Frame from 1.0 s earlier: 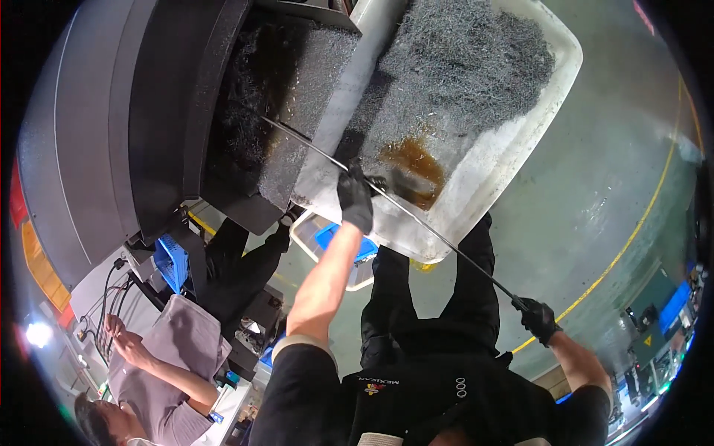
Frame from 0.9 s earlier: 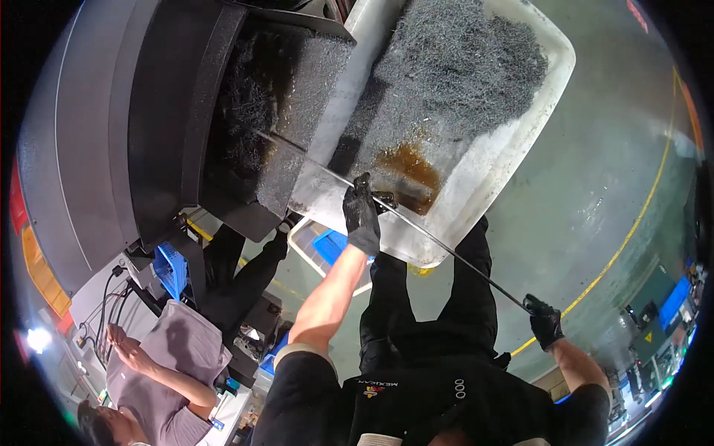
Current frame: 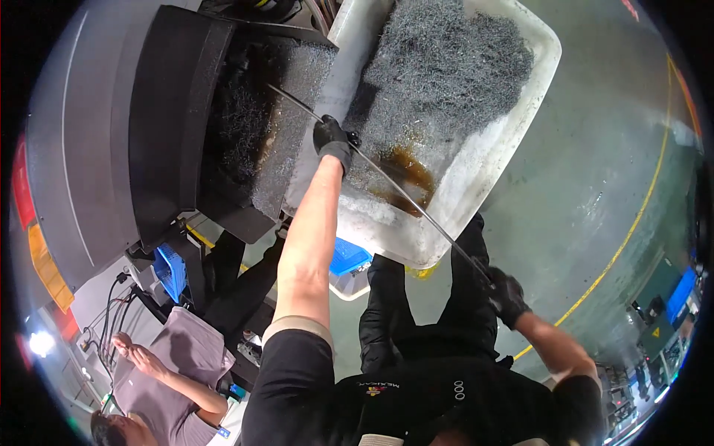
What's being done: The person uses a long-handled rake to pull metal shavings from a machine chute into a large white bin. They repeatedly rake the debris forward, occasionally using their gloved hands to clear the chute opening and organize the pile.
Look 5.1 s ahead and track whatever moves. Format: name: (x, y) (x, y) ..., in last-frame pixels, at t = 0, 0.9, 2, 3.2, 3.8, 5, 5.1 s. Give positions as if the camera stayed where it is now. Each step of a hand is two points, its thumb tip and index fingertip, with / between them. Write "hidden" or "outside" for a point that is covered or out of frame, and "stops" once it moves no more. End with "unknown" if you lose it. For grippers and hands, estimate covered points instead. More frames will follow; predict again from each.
long-handled metal rake: (385, 176) (384, 179) (450, 207) (442, 245) (433, 225) (456, 212) (456, 209)
left hand: (326, 117)/(335, 127) (349, 145)/(352, 149) (425, 169)/(432, 166) (457, 219)/(464, 216) (452, 214)/(459, 207) (482, 182)/(485, 184) (475, 183)/(479, 184)
right hand: (485, 284)/(484, 273) (475, 248)/(473, 243) (571, 290)/(565, 281) (516, 298)/(510, 289) (621, 215)/(603, 195) (627, 147)/(613, 152) (629, 131)/(616, 140)

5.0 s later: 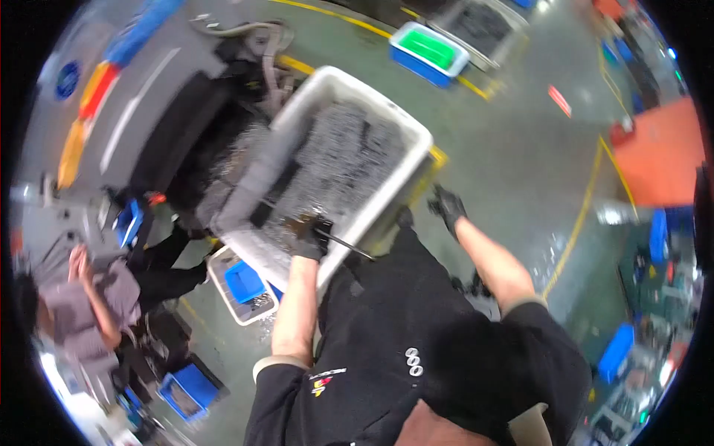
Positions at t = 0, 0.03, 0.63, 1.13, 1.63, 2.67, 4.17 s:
long-handled metal rake: (301, 224) (302, 223) (304, 194) (313, 181) (307, 170) (378, 159) (401, 144)
left hand: (321, 210)/(323, 211) (316, 210)/(319, 211) (311, 189)/(319, 184) (328, 179)/(332, 177) (316, 165)/(324, 162) (390, 154)/(397, 155) (414, 142)/(420, 143)
right hand: (445, 191)/(437, 200) (443, 178)/(437, 189) (386, 137)/(378, 140) (360, 204)/(367, 212) (404, 195)/(402, 188) (504, 228)/(496, 214) (516, 220)/(508, 215)

